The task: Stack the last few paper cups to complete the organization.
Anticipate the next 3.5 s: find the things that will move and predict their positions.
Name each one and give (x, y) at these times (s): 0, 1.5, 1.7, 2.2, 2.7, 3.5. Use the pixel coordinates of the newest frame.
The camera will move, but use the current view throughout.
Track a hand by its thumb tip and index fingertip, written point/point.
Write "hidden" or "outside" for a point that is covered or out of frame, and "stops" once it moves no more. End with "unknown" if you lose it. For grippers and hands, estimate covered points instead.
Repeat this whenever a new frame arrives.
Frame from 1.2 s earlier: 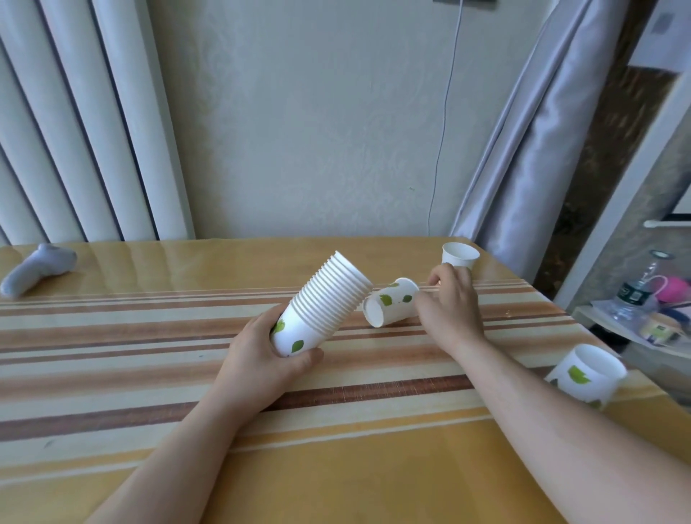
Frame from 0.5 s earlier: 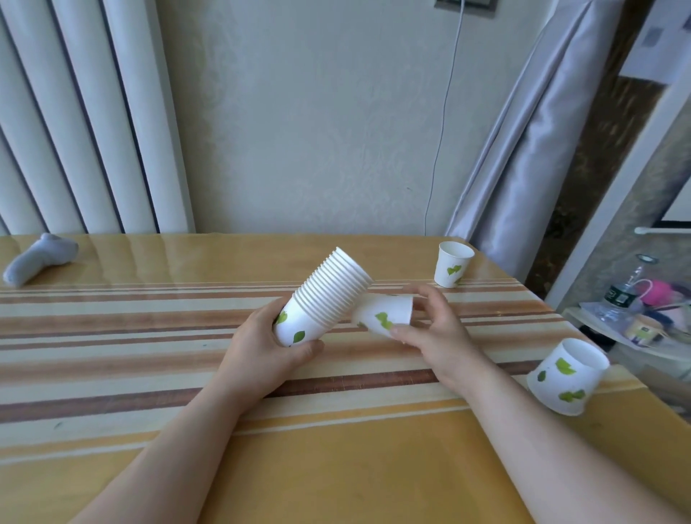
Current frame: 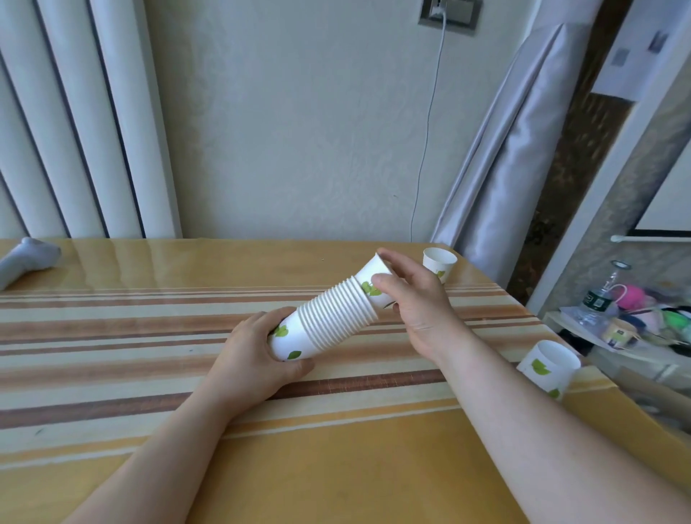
stack of white paper cups: (322, 321) (328, 324) (335, 331) (388, 349) (395, 358) (367, 334)
white paper cup with green leaves: (437, 266) (397, 290) (396, 306) (440, 318) hidden hidden
white paper cup with green leaves: (547, 371) (547, 371) (547, 371) (547, 371) (526, 372) (440, 294)
left hand: (314, 364)/(306, 317) (315, 368)/(308, 319) (322, 377)/(316, 323) (376, 408)/(356, 357) (380, 416)/(353, 367) (360, 389)/(340, 330)
right hand: (375, 277)/(374, 250) (390, 284)/(394, 275) (383, 301)/(388, 293) (462, 325)/(455, 291) (522, 395)/(517, 349) (407, 309)/(429, 272)

